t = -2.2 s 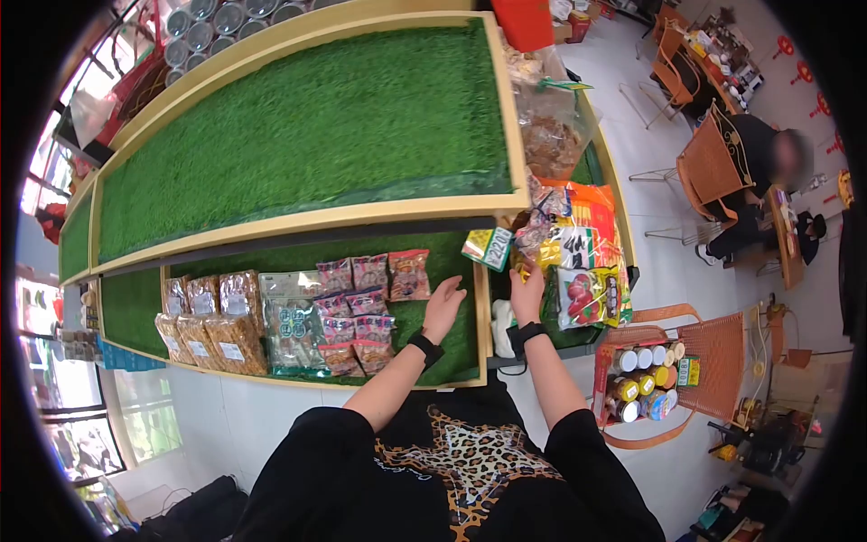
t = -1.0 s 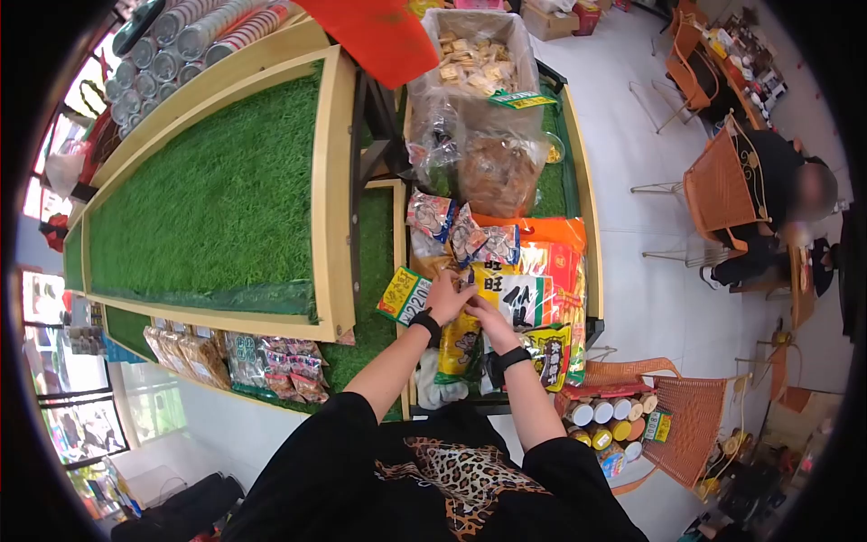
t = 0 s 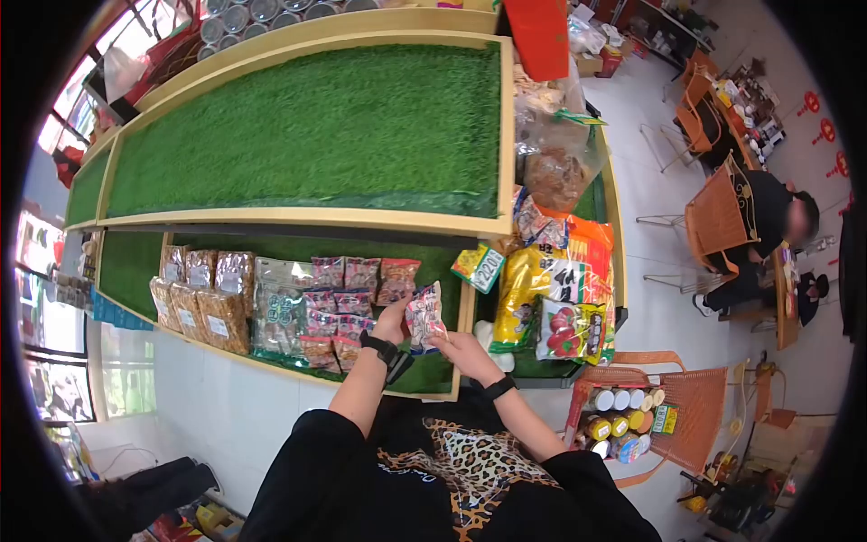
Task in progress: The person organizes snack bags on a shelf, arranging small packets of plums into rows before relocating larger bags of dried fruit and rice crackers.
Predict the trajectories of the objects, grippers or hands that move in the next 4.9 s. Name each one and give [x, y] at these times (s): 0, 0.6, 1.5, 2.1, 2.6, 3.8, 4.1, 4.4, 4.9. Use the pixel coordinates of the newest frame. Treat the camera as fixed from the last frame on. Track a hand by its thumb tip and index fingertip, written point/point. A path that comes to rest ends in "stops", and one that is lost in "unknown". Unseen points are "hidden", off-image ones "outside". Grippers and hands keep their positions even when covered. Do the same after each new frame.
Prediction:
small pink and blue snack packet: [425, 316] [387, 345] [398, 310] [399, 317] [389, 317] [397, 313] stops
small pink and blue snack packet: [529, 219] [529, 219] [529, 219] [529, 219] [529, 219] [529, 219] [529, 218] [526, 222] [536, 238]
left hand: [409, 294]/[422, 297] [367, 322]/[374, 331] [388, 308]/[388, 297] [380, 316]/[381, 301] [363, 337]/[366, 329] [540, 233]/[540, 235] [535, 229]/[533, 233] [538, 232]/[535, 239] [536, 242]/[539, 240]
right hand: [434, 340]/[437, 347] [399, 356]/[409, 345] [402, 323]/[413, 305] [406, 329]/[426, 313] [401, 312]/[413, 301] [588, 221]/[579, 215] [561, 219]/[552, 212] [554, 222]/[544, 218] [582, 247]/[565, 242]

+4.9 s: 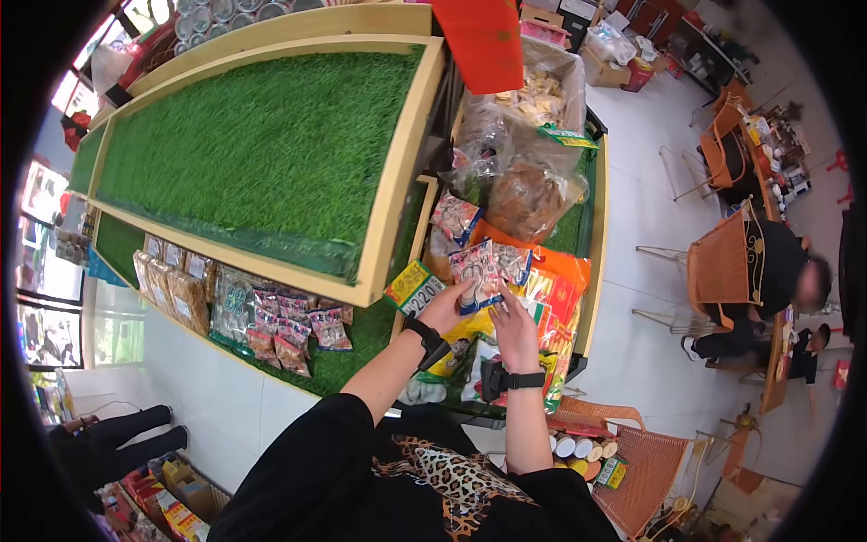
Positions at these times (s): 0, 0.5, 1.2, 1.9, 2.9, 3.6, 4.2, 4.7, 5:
small pink and blue snack packet: [477, 275] [387, 342] [322, 366] [337, 346] [323, 344] stops
small pink and blue snack packet: [512, 263] [512, 263] [512, 263] [512, 263] [512, 263] [512, 263] [512, 263] [497, 260] [496, 269]
left hand: [469, 283]/[477, 280] [375, 349]/[388, 345] [307, 370]/[317, 362] [325, 348]/[326, 333] [312, 362]/[304, 338] [358, 376]/[372, 368] [485, 298]/[495, 297] [497, 279]/[499, 282] [493, 285]/[493, 284]
right hand: [519, 301]/[504, 289] [398, 354]/[398, 347] [327, 377]/[335, 363] [338, 357]/[349, 340] [345, 354]/[364, 346] [455, 392]/[460, 387] [590, 287]/[591, 281] [517, 260]/[519, 247] [510, 283]/[521, 271]

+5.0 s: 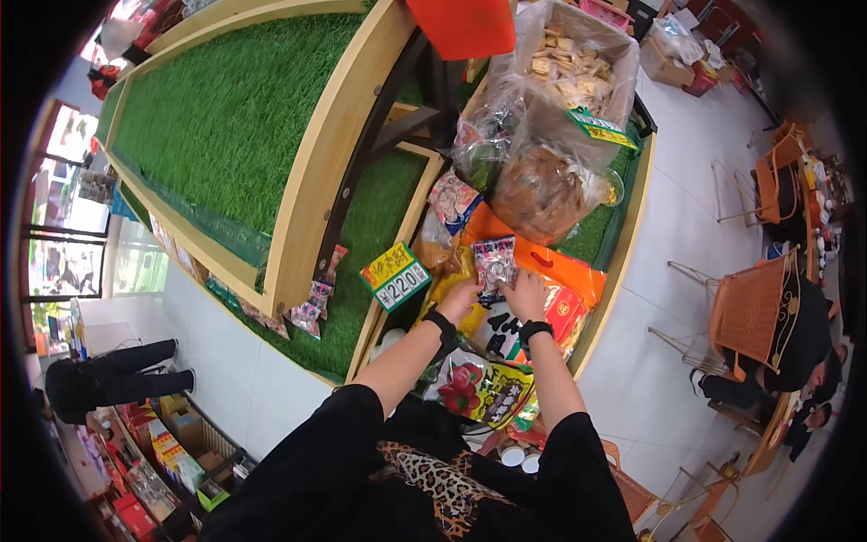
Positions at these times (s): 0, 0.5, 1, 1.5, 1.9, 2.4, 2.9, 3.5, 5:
small pink and blue snack packet: [306, 318] [306, 318] [306, 318] [306, 318] [306, 318] [306, 318] [306, 318] [303, 294] [306, 294]
small pink and blue snack packet: [494, 264] [497, 327] [366, 381] [291, 346] [309, 331] [303, 335] [307, 316] stops
small pink and blue snack packet: [454, 201] [454, 201] hidden hidden hidden hidden hidden hidden [417, 289]
left hand: [481, 286]/[484, 284] [477, 326]/[485, 320] [337, 373]/[349, 371] [274, 353]/[281, 346] [294, 343]/[293, 317] [286, 349]/[290, 322] [291, 333]/[291, 305] [297, 332]/[286, 311] [401, 292]/[412, 290]
right hand: [503, 286]/[519, 274] [487, 352]/[505, 344] [362, 387]/[382, 375] [284, 360]/[298, 351] [306, 341]/[320, 331] [293, 345]/[315, 334] [298, 330]/[319, 314] [315, 304]/[336, 286] [417, 342]/[411, 325]

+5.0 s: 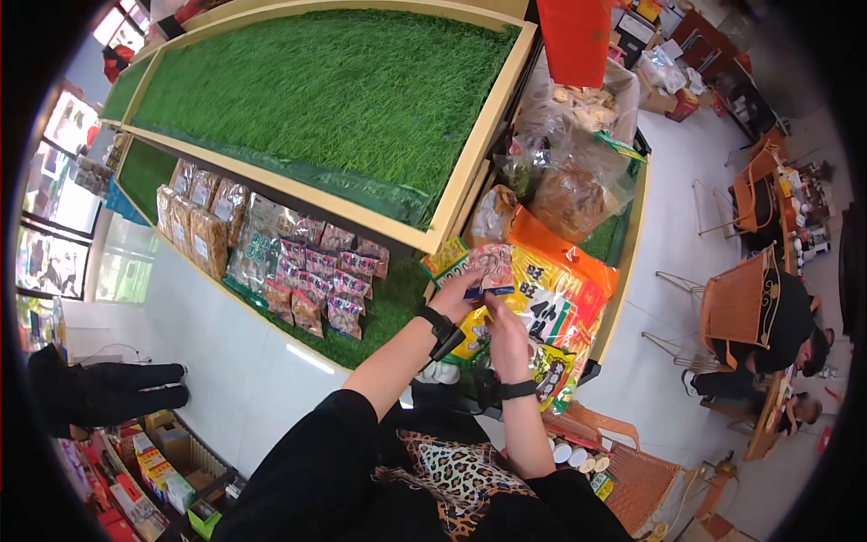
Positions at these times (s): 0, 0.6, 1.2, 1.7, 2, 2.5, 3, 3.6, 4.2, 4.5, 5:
small pink and blue snack packet: [489, 270] [380, 338] [341, 330] stops
yellow dried plum bag: [545, 374] [545, 374] [545, 374] [545, 374] [545, 374] [545, 374] [545, 374] [545, 374] [528, 367] [528, 377] [447, 402]
left hand: [479, 271]/[486, 270] [367, 338]/[374, 331] [331, 339]/[335, 318] [332, 334]/[336, 315] [336, 328]/[342, 311] [331, 326]/[338, 310] [324, 326]/[320, 325] [436, 376]/[439, 373] [499, 378]/[491, 358] [509, 378]/[498, 372] [365, 388]/[403, 386]
right hand: [505, 309]/[493, 297] [382, 346]/[384, 338] [337, 345]/[343, 332] [332, 341]/[351, 328] [340, 342]/[364, 330] [342, 336]/[366, 325] [455, 386]/[459, 374] [561, 423]/[560, 416] [552, 399]/[550, 394] [558, 398]/[554, 391] [496, 411]/[484, 381]

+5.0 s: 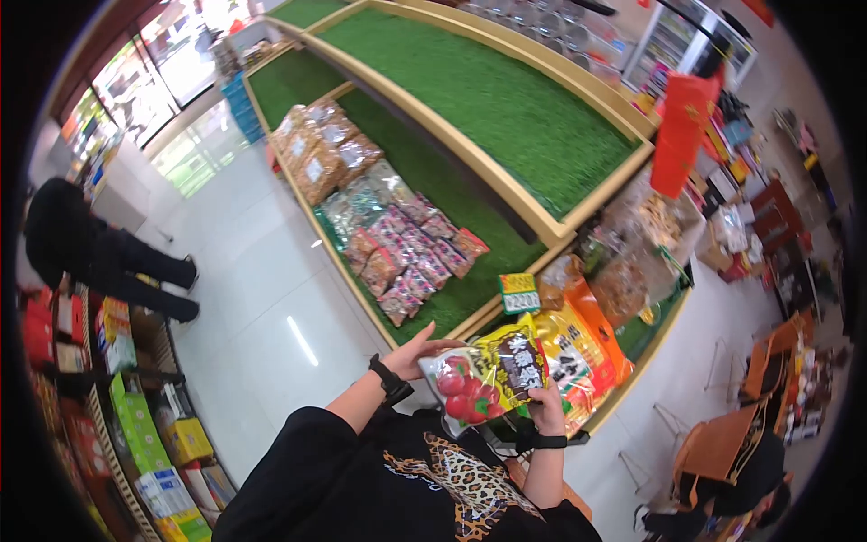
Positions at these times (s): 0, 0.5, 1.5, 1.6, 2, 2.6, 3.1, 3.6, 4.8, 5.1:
yellow dried plum bag: [488, 375] [298, 351] [193, 293] [193, 273] [203, 221] [204, 186] [203, 169] [219, 121] [267, 104] [285, 104]
left hand: [438, 326]/[463, 344] [280, 383]/[291, 365] [184, 316]/[180, 297] [183, 296]/[180, 278] [193, 241]/[189, 227] [190, 200]/[194, 188] [187, 174]/[194, 167] [206, 125]/[210, 122] [263, 103]/[270, 104] [277, 110]/[282, 113]
right hand: [531, 391]/[528, 366] [328, 332]/[334, 308] [205, 292]/[207, 286] [204, 270]/[206, 266] [208, 221]/[210, 214] [208, 183]/[213, 181] [212, 164]/[222, 163] [233, 116]/[236, 116] [266, 105]/[277, 108] [273, 109]/[284, 112]

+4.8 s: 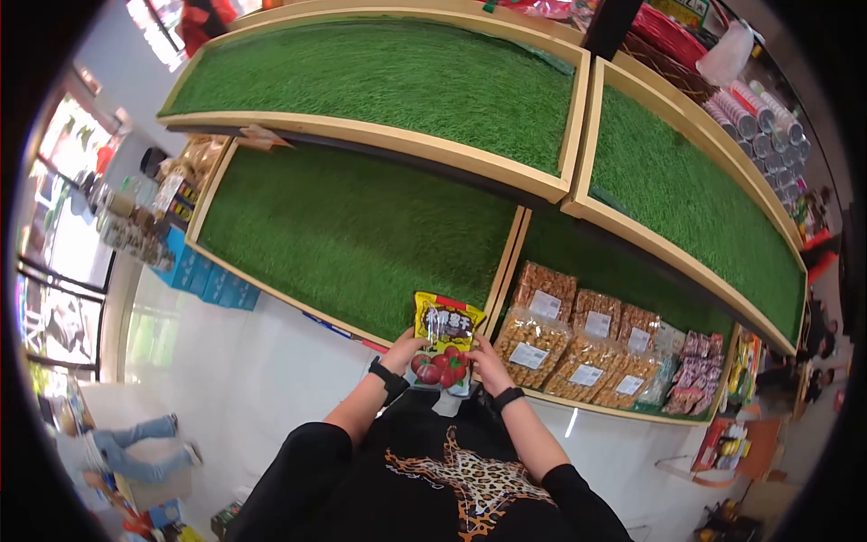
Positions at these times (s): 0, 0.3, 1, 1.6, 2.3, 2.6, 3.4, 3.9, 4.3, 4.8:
yellow dried plum bag: [444, 343] [447, 308] [460, 318] [470, 323] [470, 323] hidden hidden hidden hidden hidden
left hand: [428, 343]/[432, 330] [434, 324]/[433, 316] [459, 369]/[452, 360] [596, 482]/[605, 470] [674, 489]/[679, 475] [721, 474]/[722, 466] [742, 454]/[739, 450] [747, 455]/[744, 445] [764, 427]/[760, 418] [772, 401]/[767, 394]
right hand: [467, 354]/[471, 335] [462, 340]/[469, 326] [583, 461]/[582, 449] outside/[613, 536] outside outside [712, 522]/[711, 518] [721, 513]/[720, 509] [744, 486]/[743, 483] [764, 435]/[761, 432]

